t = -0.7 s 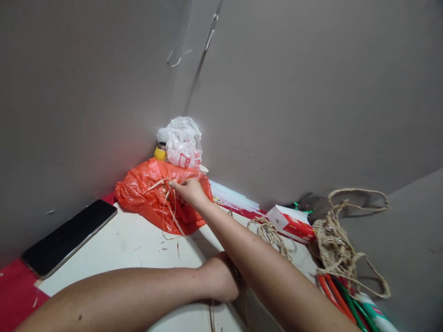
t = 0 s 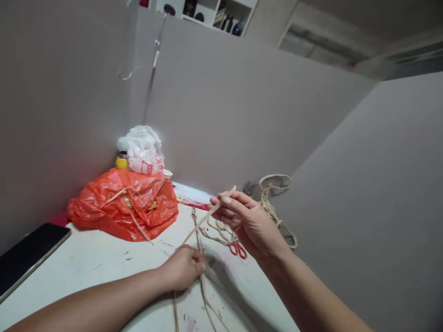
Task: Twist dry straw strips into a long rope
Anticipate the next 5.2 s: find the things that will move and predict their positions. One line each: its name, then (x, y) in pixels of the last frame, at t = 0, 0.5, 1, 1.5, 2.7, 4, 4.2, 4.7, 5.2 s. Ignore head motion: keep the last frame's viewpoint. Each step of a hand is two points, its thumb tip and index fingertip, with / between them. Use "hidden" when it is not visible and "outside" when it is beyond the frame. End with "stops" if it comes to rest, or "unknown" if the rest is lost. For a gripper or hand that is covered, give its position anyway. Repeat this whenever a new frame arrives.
braided straw rope with loose ends: (200, 249) (205, 257) (209, 255) (210, 255) (211, 254) (205, 257) (205, 251) stops
single dry straw strip: (206, 217) (243, 289) (231, 295) (231, 296) (235, 295) hidden hidden hidden hidden
left hand: (204, 269)/(205, 276) (214, 261)/(206, 269) (215, 261)/(208, 269) (218, 260)/(208, 269) (216, 263)/(211, 270) (213, 266)/(205, 269) (210, 261)/(204, 265) (210, 262)/(205, 258) (212, 257)/(203, 258)
right hand: (222, 198)/(220, 199) (234, 269)/(232, 268) (216, 273)/(220, 274) (220, 268)/(214, 266) (215, 267)/(219, 271) (192, 295)/(192, 288) (216, 252)/(211, 257) (204, 257)/(203, 273) (206, 262)/(205, 270)

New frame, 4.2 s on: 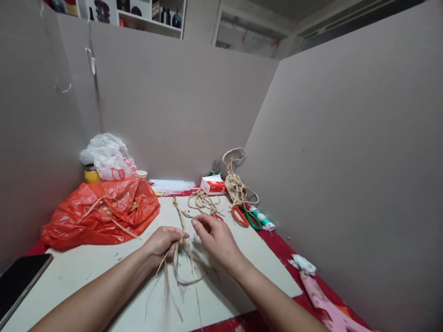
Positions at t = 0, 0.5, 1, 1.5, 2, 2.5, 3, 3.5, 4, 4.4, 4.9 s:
braided straw rope with loose ends: (183, 231) (183, 231) (185, 230) (187, 234) (191, 233) (191, 232) (189, 236) stops
left hand: (188, 237)/(185, 242) (188, 238)/(186, 237) (189, 233)/(184, 237) (188, 240)/(189, 242) (190, 248)/(193, 244) (192, 236)/(189, 231) (192, 247)/(192, 254) (192, 245)/(189, 253) (192, 245)/(188, 252) (191, 246)/(188, 254) (195, 242)/(187, 248)
right hand: (189, 227)/(188, 233) (183, 235)/(185, 248) (185, 239)/(187, 246) (187, 242)/(190, 249) (189, 242)/(196, 248) (189, 241)/(192, 247) (190, 245)/(193, 253) (191, 249)/(194, 257) (194, 248)/(197, 259) (196, 251)/(195, 263) (192, 270)/(204, 282)

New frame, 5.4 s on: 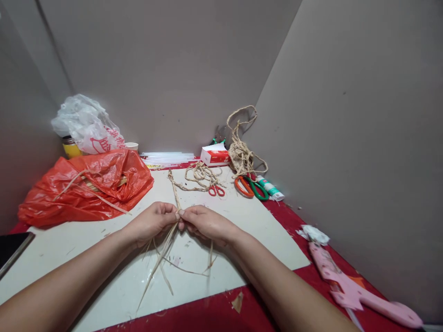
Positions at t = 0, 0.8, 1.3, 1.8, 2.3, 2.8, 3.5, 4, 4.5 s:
left hand: (186, 215)/(181, 226) (189, 227)/(190, 226) (181, 215)/(180, 223) (183, 221)/(181, 232) (182, 223)/(178, 232) (186, 221)/(178, 230) (186, 222)/(182, 232) (179, 226)/(174, 239) (197, 283)/(193, 296)
right hand: (178, 211)/(182, 229) (177, 220)/(183, 231) (178, 219)/(180, 227) (183, 226)/(185, 236) (187, 227)/(190, 241) (182, 242)/(186, 254) (180, 217)/(186, 236) (183, 225)/(185, 235) (182, 225)/(182, 231)

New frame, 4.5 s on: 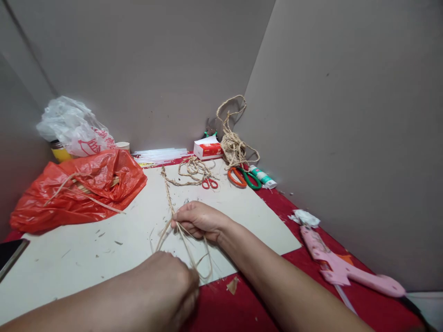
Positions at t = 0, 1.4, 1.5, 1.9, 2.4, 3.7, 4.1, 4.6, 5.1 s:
left hand: (188, 274)/(186, 287) (180, 217)/(172, 225) (180, 218)/(171, 225) (180, 216)/(170, 223) (178, 212)/(169, 221) (177, 223)/(179, 221) (177, 220)/(177, 230) (176, 219)/(173, 231) (180, 221)/(175, 231)
right hand: (174, 220)/(175, 226) (184, 220)/(185, 229) (184, 222)/(185, 233) (173, 254)/(178, 263) (175, 209)/(180, 227) (175, 224)/(181, 228) (175, 224)/(177, 231) (178, 228)/(180, 235) (182, 224)/(187, 235)

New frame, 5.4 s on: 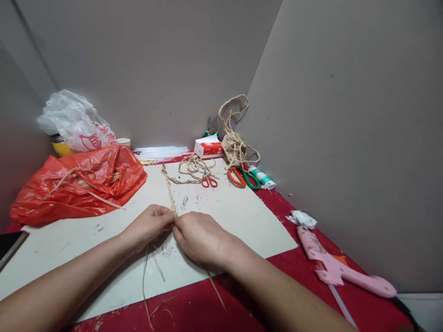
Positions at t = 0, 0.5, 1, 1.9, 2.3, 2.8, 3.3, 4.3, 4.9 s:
left hand: (179, 219)/(167, 227) (181, 213)/(168, 221) (179, 220)/(173, 229) (177, 239)/(164, 255) (178, 217)/(177, 227) (179, 218)/(177, 230) (176, 220)/(167, 228) (179, 223)/(172, 231) (177, 234)/(174, 246)
right hand: (177, 230)/(178, 237) (178, 203)/(185, 216) (178, 219)/(185, 229) (177, 219)/(179, 225) (177, 218)/(180, 226) (180, 224)/(180, 233) (180, 239)/(184, 251) (172, 218)/(181, 231) (178, 226)/(184, 232)

